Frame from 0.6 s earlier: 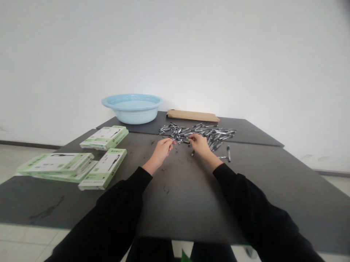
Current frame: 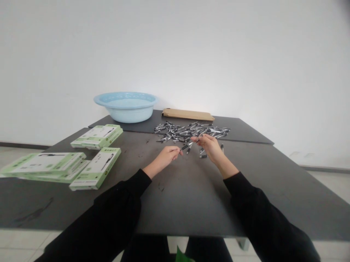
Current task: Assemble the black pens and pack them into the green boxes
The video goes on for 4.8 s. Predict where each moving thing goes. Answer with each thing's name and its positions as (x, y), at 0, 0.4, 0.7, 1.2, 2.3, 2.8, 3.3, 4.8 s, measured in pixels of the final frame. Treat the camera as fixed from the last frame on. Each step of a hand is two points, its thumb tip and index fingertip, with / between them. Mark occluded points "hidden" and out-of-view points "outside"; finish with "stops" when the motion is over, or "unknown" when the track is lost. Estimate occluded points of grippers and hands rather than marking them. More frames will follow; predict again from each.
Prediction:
black pen with clear barrel: (182, 149) (182, 150) (181, 150) (181, 154) hidden hidden hidden (129, 152)
clear and black pen cap: (194, 139) (191, 143) (189, 145) (187, 152) hidden hidden hidden hidden
right hand: (198, 137)/(200, 140) (194, 139)/(195, 142) (191, 144)/(192, 145) (190, 152)/(191, 153) (195, 152)/(192, 154) (195, 152)/(191, 153) (190, 150)/(186, 150) (215, 148)/(212, 146)

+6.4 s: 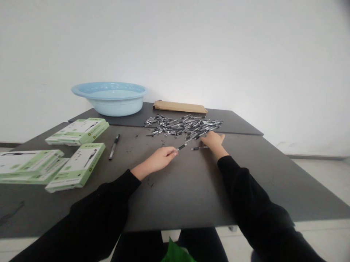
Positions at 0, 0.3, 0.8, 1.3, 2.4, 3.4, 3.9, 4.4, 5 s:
black pen with clear barrel: (178, 149) (179, 150) (179, 151) (167, 140) (164, 145) (177, 149) (177, 150) (171, 143) (144, 119)
thin pen refill: hidden hidden (207, 136) (200, 137) (175, 140) (193, 136) (192, 137) hidden hidden
left hand: (177, 154)/(178, 156) (176, 154)/(178, 157) (177, 155)/(179, 157) (172, 142)/(171, 145) (167, 138)/(168, 144) (179, 148)/(181, 155) (179, 149)/(181, 156) (168, 137)/(179, 143) (144, 124)/(152, 125)
right hand: (204, 139)/(207, 139) (206, 139)/(208, 139) (207, 139)/(210, 138) (199, 139)/(199, 141) (179, 139)/(176, 137) (205, 120)/(199, 131) (202, 121)/(197, 132) (187, 132)/(184, 133) (186, 138)/(181, 136)

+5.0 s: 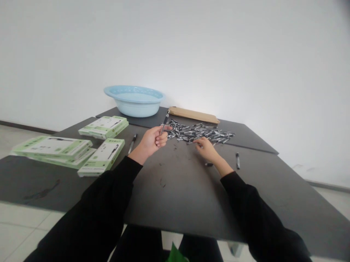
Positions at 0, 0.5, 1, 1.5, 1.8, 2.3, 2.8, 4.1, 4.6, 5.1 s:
black pen with clear barrel: (165, 123) (160, 124) (163, 133) (165, 135) (166, 135) (182, 151) (186, 155) stops
small silver pen tip: hidden hidden hidden (186, 144) (184, 146) (204, 143) (203, 150) (199, 150) stops
left hand: (164, 127)/(171, 129) (160, 130)/(161, 133) (163, 133)/(167, 137) (166, 134)/(169, 139) (167, 135)/(170, 140) (184, 150)/(182, 157) (188, 155)/(187, 162) (190, 152)/(189, 159) (191, 153)/(186, 157) (192, 155)/(189, 161)
right hand: (198, 146)/(193, 143) (183, 141)/(178, 140) (185, 144)/(180, 142) (190, 145)/(185, 144) (186, 146)/(183, 147) (203, 143)/(202, 143) (202, 150)/(202, 150) (199, 149)/(198, 152) stops

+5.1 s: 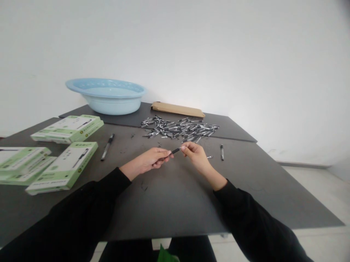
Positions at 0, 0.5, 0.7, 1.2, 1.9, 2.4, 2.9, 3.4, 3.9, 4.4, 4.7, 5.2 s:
black pen with clear barrel: (171, 154) (170, 151) (165, 145) (152, 138) (155, 139) (168, 149) (170, 150) (169, 151) (171, 152) (171, 153) (171, 152) (143, 136)
clear and black pen cap: hidden hidden hidden hidden (172, 135) (194, 136) (187, 141) (184, 143) (180, 148) (178, 150) (178, 149) (146, 141)
small silver pen tip: (181, 148) (181, 148) (175, 140) hidden hidden (178, 144) (180, 145) (180, 146) hidden hidden hidden hidden
left hand: (174, 153)/(172, 159) (171, 151)/(167, 159) (165, 145)/(162, 154) (154, 136)/(156, 141) (156, 139)/(158, 144) (167, 149)/(168, 155) (169, 151)/(170, 156) (169, 151)/(169, 157) (171, 153)/(169, 159) (170, 155)/(168, 161) (171, 154)/(168, 161) (145, 138)/(146, 136)
right hand: (181, 147)/(182, 149) (181, 147)/(181, 148) (196, 136)/(196, 132) (183, 138)/(180, 138) (176, 139)/(172, 136) (195, 135)/(192, 131) (189, 140)/(190, 139) (186, 142)/(188, 142) (182, 146)/(184, 145) (181, 148)/(184, 148) (181, 148)/(184, 148) (185, 145)/(185, 145)

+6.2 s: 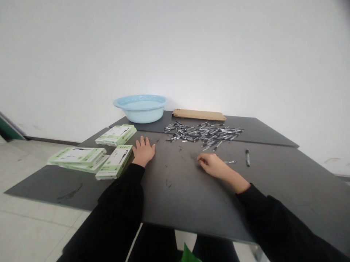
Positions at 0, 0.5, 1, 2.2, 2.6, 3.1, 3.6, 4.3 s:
black pen with clear barrel: (226, 162) (226, 162) (226, 162) (217, 162) (207, 152) (196, 149) (197, 150) (201, 155)
thin pen refill: hidden hidden hidden hidden hidden (207, 150) (212, 157) (219, 165)
left hand: (153, 145)/(147, 139) (162, 141)/(159, 135) (186, 142)/(185, 140) (190, 140)/(192, 143) (210, 152)/(208, 157) (198, 145)/(198, 149) (201, 149)/(200, 153) (201, 160)/(199, 163)
right hand: (202, 162)/(197, 163) (202, 161)/(196, 161) (201, 161)/(196, 163) (214, 163)/(218, 166) (209, 144)/(210, 149) (210, 151)/(204, 151) (207, 155)/(214, 157) (215, 160)/(215, 163)

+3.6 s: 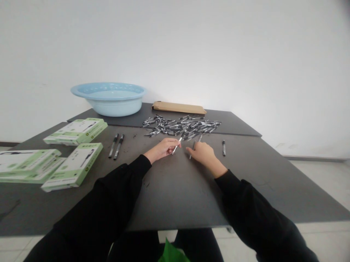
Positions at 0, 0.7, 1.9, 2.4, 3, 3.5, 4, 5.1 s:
black pen with clear barrel: (177, 146) (181, 151) (182, 152) (181, 151) (147, 139) (141, 138) (143, 138) (177, 154)
thin pen refill: (192, 151) (199, 159) (201, 138) (196, 139) hidden hidden hidden hidden
small silver pen tip: hidden hidden hidden hidden hidden hidden (159, 134) (194, 139)
left hand: (182, 144)/(180, 148) (182, 156)/(180, 158) (183, 158)/(179, 161) (181, 156)/(179, 160) (147, 139)/(149, 143) (144, 136)/(145, 139) (145, 137)/(147, 140) (178, 157)/(174, 162)
right hand: (188, 149)/(194, 151) (195, 154)/(196, 157) (203, 134)/(201, 137) (194, 142)/(191, 139) (173, 130)/(168, 130) (161, 136)/(159, 137) (160, 135)/(159, 137) (195, 138)/(195, 140)

